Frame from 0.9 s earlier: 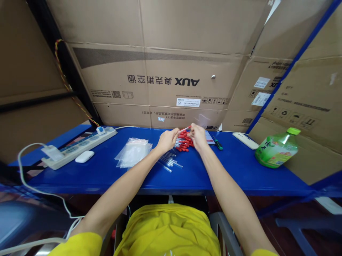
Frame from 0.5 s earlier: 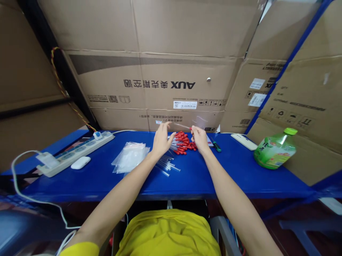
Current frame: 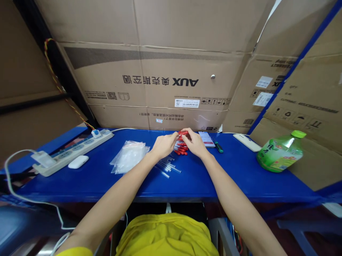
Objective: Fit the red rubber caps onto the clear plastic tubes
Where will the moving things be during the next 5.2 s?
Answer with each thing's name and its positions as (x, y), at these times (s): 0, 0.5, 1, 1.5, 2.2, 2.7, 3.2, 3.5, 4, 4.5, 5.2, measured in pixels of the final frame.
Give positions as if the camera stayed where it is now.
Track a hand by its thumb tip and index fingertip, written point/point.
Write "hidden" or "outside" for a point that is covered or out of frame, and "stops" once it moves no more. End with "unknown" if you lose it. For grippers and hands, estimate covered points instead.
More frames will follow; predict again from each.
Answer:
left hand: (178, 138)/(178, 138) (178, 139)/(178, 140) (175, 140)/(176, 142) (176, 139)/(176, 140) (179, 140)/(180, 144) (179, 141)/(178, 146) (181, 140)/(180, 144) (179, 139)/(181, 142) (177, 137)/(178, 142) (179, 139)/(179, 145) (180, 141)/(180, 147)
right hand: (183, 136)/(181, 134) (181, 139)/(180, 139) (180, 141)/(179, 141) (179, 140)/(179, 137) (181, 142)/(180, 143) (179, 143)/(179, 144) (181, 141)/(180, 134) (180, 140)/(181, 133) (183, 138)/(185, 138) (181, 142)/(179, 139) (181, 142)/(180, 142)

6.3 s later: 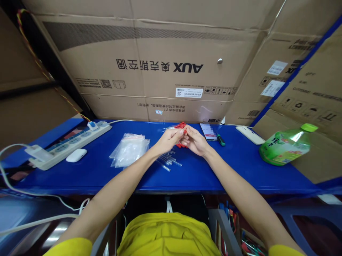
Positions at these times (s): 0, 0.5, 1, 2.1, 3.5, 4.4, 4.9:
clear tube with red cap: (184, 132) (196, 125) (193, 132) hidden hidden hidden hidden
left hand: (185, 131)/(184, 140) (179, 133)/(179, 133) (173, 144)/(173, 144) (174, 139)/(176, 137) (180, 136)/(181, 138) stops
right hand: (186, 128)/(187, 134) (196, 127)/(196, 126) (193, 133)/(194, 132) (182, 142)/(184, 142) (184, 135)/(183, 132) (184, 136)/(182, 134) (184, 136)/(182, 136)

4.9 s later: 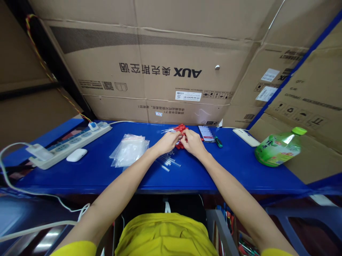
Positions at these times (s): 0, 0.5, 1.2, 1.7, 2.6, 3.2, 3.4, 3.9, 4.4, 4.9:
green-handled screwdriver: (218, 142) (218, 142) (220, 134) (187, 132) (212, 125) (210, 126) (188, 130) hidden hidden hidden
left hand: (181, 137)/(180, 141) (179, 134)/(180, 137) (175, 126)/(179, 127) (174, 124)/(175, 125) (180, 126)/(177, 132) (179, 126)/(177, 132) (176, 127)/(176, 129) (176, 127)/(178, 119) (175, 126)/(176, 118) (174, 123)/(175, 120)
right hand: (183, 137)/(181, 137) (189, 131)/(190, 126) (217, 134)/(219, 136) (186, 135)/(184, 132) (210, 127)/(205, 124) (207, 125)/(203, 124) (186, 131)/(183, 129) (178, 137)/(177, 125) stops

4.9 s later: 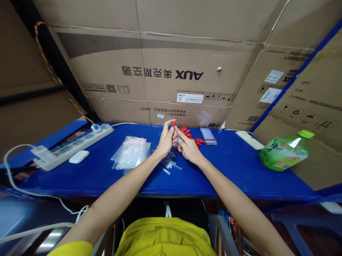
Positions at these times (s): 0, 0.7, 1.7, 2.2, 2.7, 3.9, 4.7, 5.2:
clear tube with red cap: (174, 126) (173, 126) (176, 126) (177, 127) (176, 128) (181, 130) hidden hidden
left hand: (175, 125)/(176, 122) (175, 126)/(175, 123) (180, 129)/(182, 126) (180, 129)/(181, 132) (180, 129)/(180, 132) (183, 131)/(185, 133) (182, 139)/(185, 138) (183, 141)/(182, 146)
right hand: (179, 140)/(176, 128) (179, 142)/(175, 129) (181, 140)/(179, 126) (180, 141)/(182, 126) (179, 141)/(181, 127) (184, 137)/(183, 124) (184, 138)/(185, 131) (186, 140)/(185, 138)

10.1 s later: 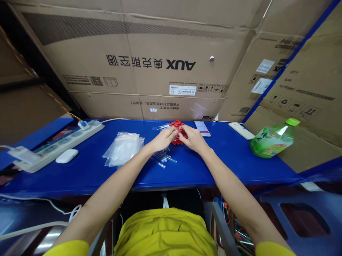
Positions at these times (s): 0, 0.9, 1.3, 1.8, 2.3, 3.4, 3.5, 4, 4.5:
left hand: (179, 131)/(175, 137) (180, 132)/(177, 138) (178, 133)/(178, 134) (177, 134)/(176, 139) (177, 134)/(177, 138) (176, 123)/(177, 117) (176, 123)/(178, 117) (175, 122)/(177, 116) (179, 126)/(180, 120)
right hand: (180, 134)/(179, 133) (181, 134)/(180, 133) (180, 133)/(180, 131) (180, 135)/(180, 133) (182, 133)/(180, 133) (178, 127)/(179, 132) (176, 127)/(178, 132) (175, 129)/(173, 124) (178, 126)/(175, 124)

